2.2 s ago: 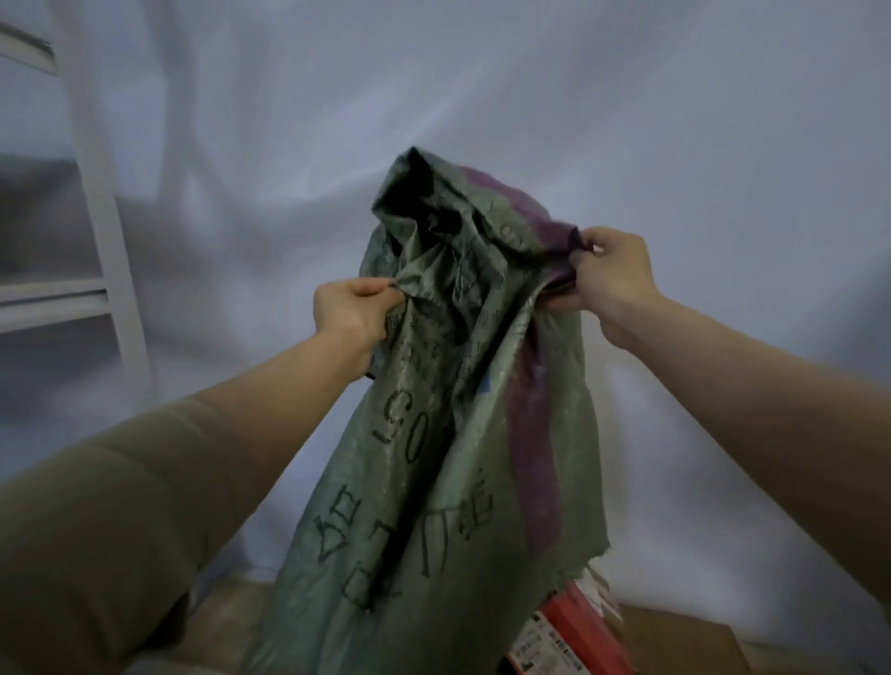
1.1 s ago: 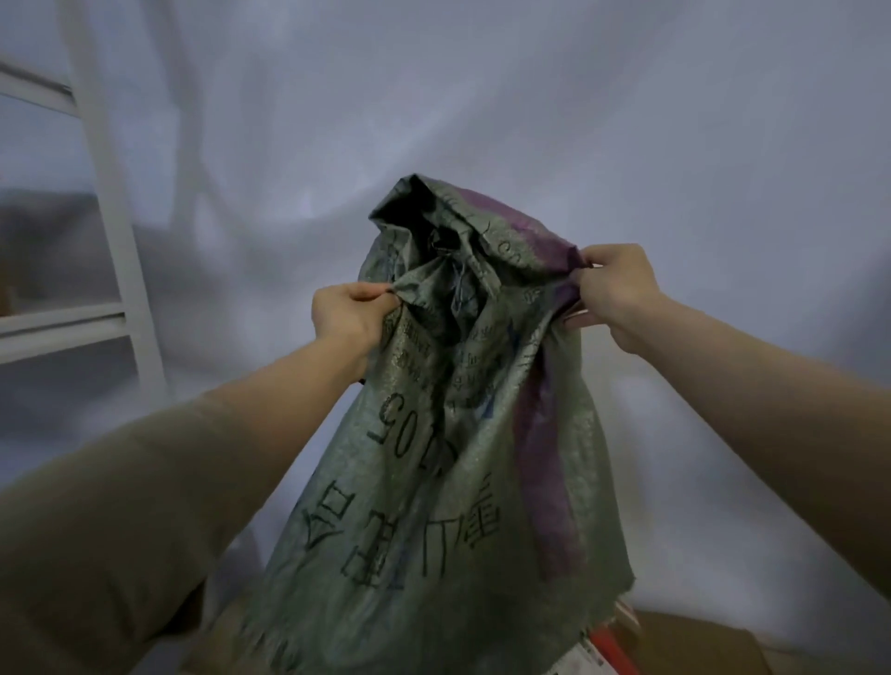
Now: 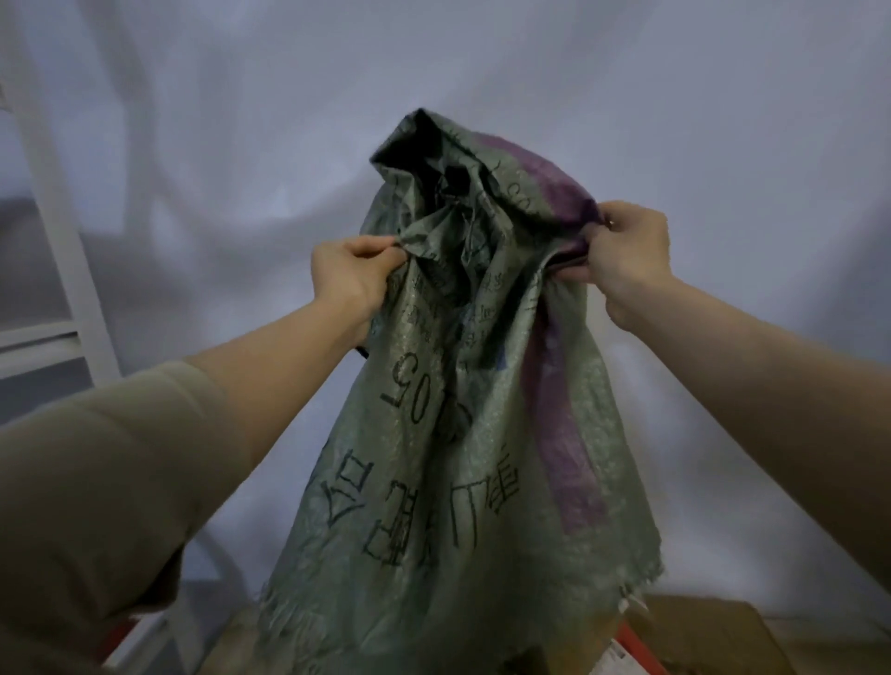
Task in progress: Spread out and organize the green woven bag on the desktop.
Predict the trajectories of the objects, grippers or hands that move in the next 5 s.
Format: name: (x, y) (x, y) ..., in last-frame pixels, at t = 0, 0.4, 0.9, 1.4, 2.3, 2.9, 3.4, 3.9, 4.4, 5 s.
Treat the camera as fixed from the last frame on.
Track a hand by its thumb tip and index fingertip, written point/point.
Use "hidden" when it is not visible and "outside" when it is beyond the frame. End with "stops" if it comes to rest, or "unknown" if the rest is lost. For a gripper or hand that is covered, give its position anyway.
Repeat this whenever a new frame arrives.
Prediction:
green woven bag: (466, 397) (443, 360) (410, 381) (415, 361) (408, 309) (394, 304) (387, 325) (388, 357) (374, 349) (366, 374)
left hand: (401, 246)/(400, 244) (366, 226)/(366, 222) (354, 220)/(353, 216) (321, 202)/(321, 196) (326, 136)/(323, 129) (307, 125)/(310, 118) (296, 147)/(295, 142) (299, 197)/(299, 189) (289, 188)/(286, 186) (278, 228)/(275, 223)
right hand: (599, 239)/(570, 231) (583, 212)/(554, 208) (551, 228)/(529, 228) (545, 176)/(515, 166) (539, 132)/(511, 125) (534, 118)/(511, 122) (517, 150)/(490, 147) (518, 189)/(492, 186) (500, 189)/(481, 194) (499, 217)/(488, 225)

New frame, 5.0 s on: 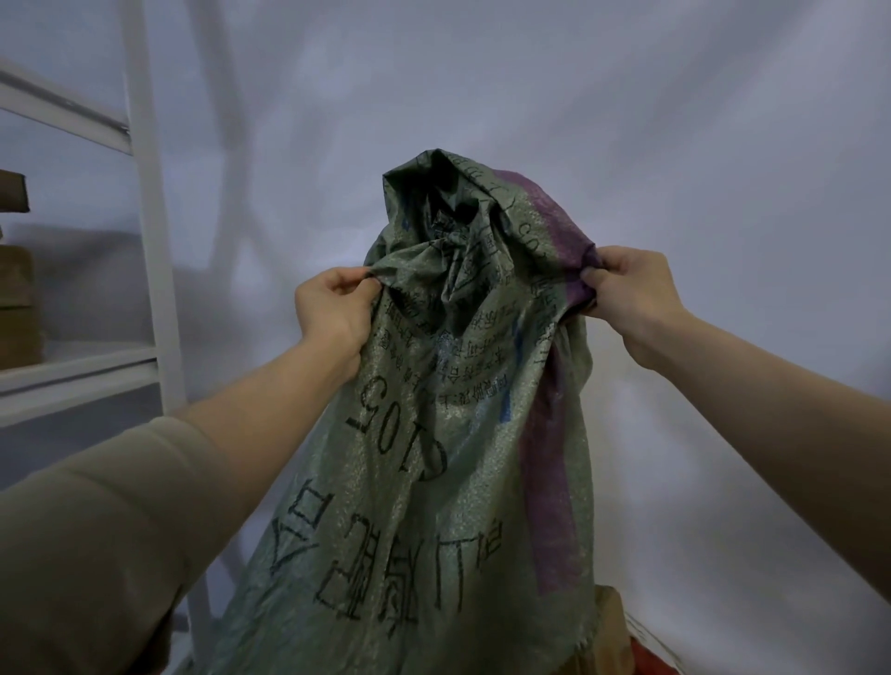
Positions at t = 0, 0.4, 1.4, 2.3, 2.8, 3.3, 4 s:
green woven bag: (445, 425) (440, 419) (404, 414) (401, 665) outside hidden hidden
left hand: (375, 278)/(374, 274) (365, 267)/(364, 264) (300, 190)/(302, 180) (155, 167)/(166, 160) unknown
right hand: (586, 282)/(573, 287) (585, 266)/(565, 272) (580, 256)/(555, 225) (680, 306)/(667, 292) outside unknown

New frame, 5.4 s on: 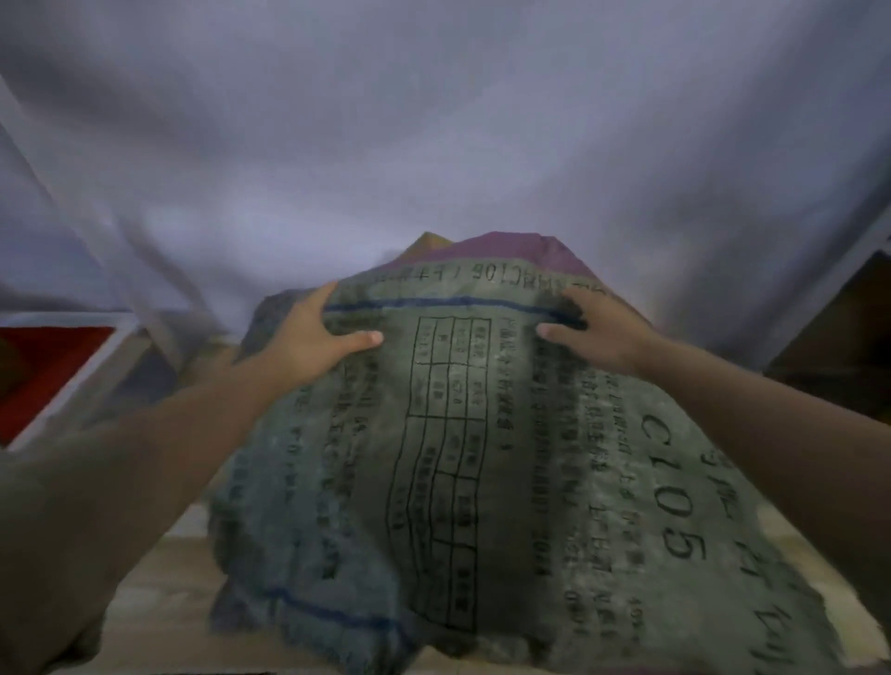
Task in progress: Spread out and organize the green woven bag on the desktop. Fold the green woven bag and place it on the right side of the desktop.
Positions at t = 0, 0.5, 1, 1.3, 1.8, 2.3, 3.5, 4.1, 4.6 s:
green woven bag: (487, 452) (512, 461) (541, 454) (566, 462) (559, 448) (560, 426) (475, 428) (488, 454) (520, 471)
left hand: (382, 332)/(337, 283) (432, 342)/(386, 281) (583, 349)/(598, 266) (579, 301)/(582, 301) (592, 283)/(603, 284) (437, 306)/(420, 271) (241, 611)/(235, 633) (286, 623)/(271, 656) (344, 609)/(341, 607)
right hand: (534, 327)/(547, 301) (635, 381)/(661, 353) (664, 363)/(651, 361) (677, 368)/(672, 355) (618, 367)/(633, 326) (706, 257)/(701, 257) (448, 473)/(425, 433) (528, 530)/(524, 519) (627, 666)/outside

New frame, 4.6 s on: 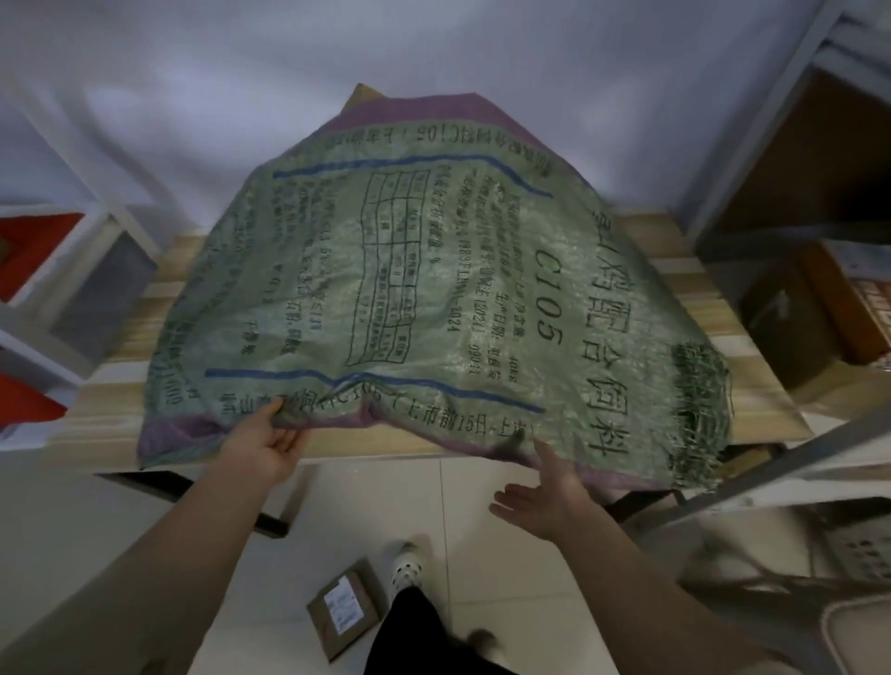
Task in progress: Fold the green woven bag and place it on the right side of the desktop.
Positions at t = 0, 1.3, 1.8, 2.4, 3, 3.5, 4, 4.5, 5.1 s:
green woven bag: (439, 292) (412, 167) (427, 177) (511, 180) (435, 68) (350, 106) (347, 61) (481, 84) (342, 28)
left hand: (289, 398)/(293, 404) (343, 92)/(325, 121) (358, 129)/(336, 130) (485, 177)/(443, 138) (378, 112)/(370, 108) (359, 155)/(337, 119) (308, 122)/(274, 129) (490, 136)/(470, 137) (294, 70)/(273, 114)
right hand: (525, 435)/(513, 466) (552, 104)/(577, 143) (539, 198)/(549, 197) (624, 289)/(614, 315) (472, 39)/(471, 35) (379, 156)/(383, 158) (397, 46)/(404, 42) (624, 20)/(630, 7) outside

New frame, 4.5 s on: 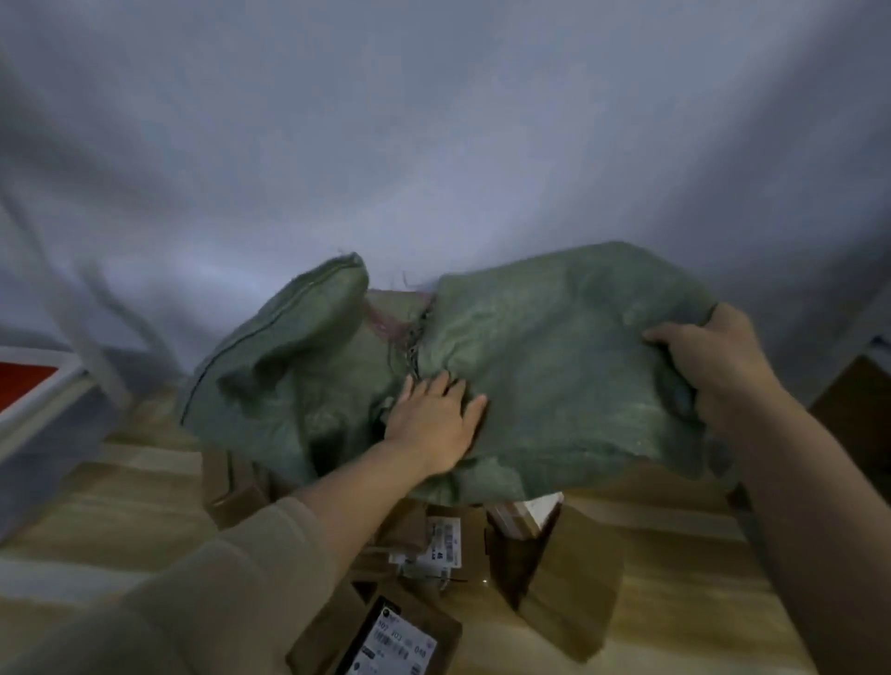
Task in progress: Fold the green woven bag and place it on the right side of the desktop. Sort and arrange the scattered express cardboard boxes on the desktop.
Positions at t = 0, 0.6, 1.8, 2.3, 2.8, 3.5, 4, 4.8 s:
green woven bag: (466, 383) (320, 358) (231, 278) (637, 345) (714, 474) (713, 478) (664, 467) (664, 467)
cardboard box with red-striped tape: (397, 526) (397, 526) (397, 526) (397, 526) (397, 526) (397, 526) (291, 448) (128, 439)
left hand: (483, 395)/(465, 378) (264, 323)/(242, 346) (129, 263)/(155, 282) (541, 301)/(536, 321) (648, 426)/(638, 441) (539, 482)/(538, 411) (357, 490)/(369, 432) (321, 458)/(342, 387)
right hand: (643, 328)/(651, 319) (356, 254)/(344, 199) (331, 281)/(340, 268) (752, 392)/(755, 373) (771, 464)/(846, 439) (625, 485)/(658, 446) (379, 478)/(371, 415) (339, 423)/(395, 393)

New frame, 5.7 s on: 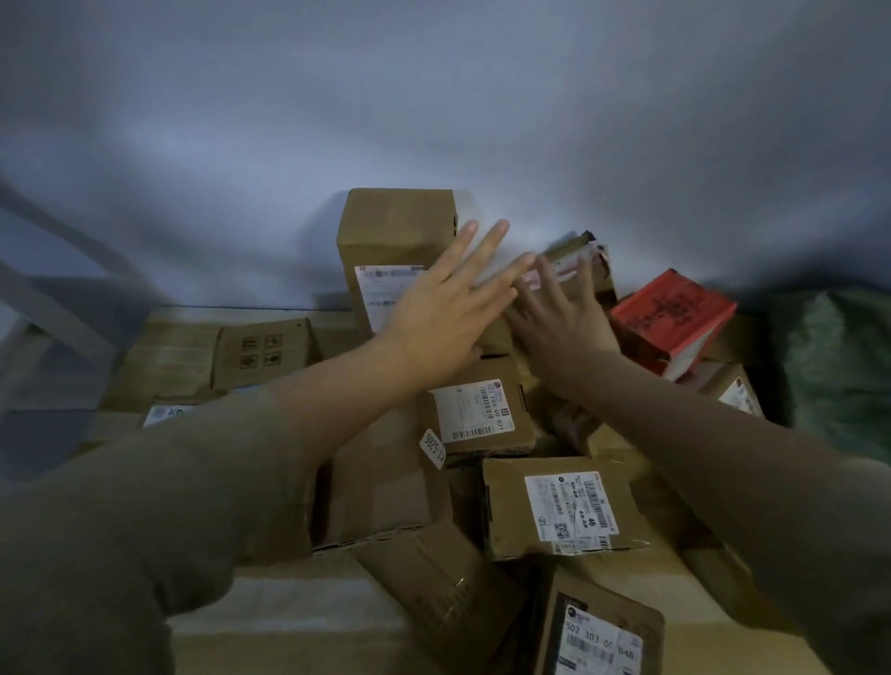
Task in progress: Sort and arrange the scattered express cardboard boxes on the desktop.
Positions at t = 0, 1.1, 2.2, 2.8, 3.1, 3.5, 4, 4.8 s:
cardboard box with red-striped tape: (278, 529) (278, 529) (97, 652) (132, 607) (154, 601) (154, 601) (154, 601) hidden
plain wide cardboard box: (383, 480) (341, 453) (315, 560) (335, 539) (349, 539) (349, 539) (349, 539) hidden
flat brown cardboard box: (443, 592) (443, 592) (450, 583) (463, 580) (468, 584) (467, 588) (467, 588) hidden
cardboard box with black-bordered label: (599, 629) outside (729, 613) (729, 613) (729, 613) (729, 613) hidden hidden
cardboard box with red-and-white tape: (568, 274) (577, 306) (577, 306) (577, 306) (577, 306) (577, 306) hidden hidden
left hand: (490, 351)/(519, 277) (464, 508)/(442, 432) (171, 638)/(98, 592) (191, 647)/(120, 590) outside outside outside outside
right hand: (523, 358)/(504, 296) outside/(519, 643) (434, 583)/(434, 496) (427, 600)/(391, 535) outside/(421, 633) outside outside outside

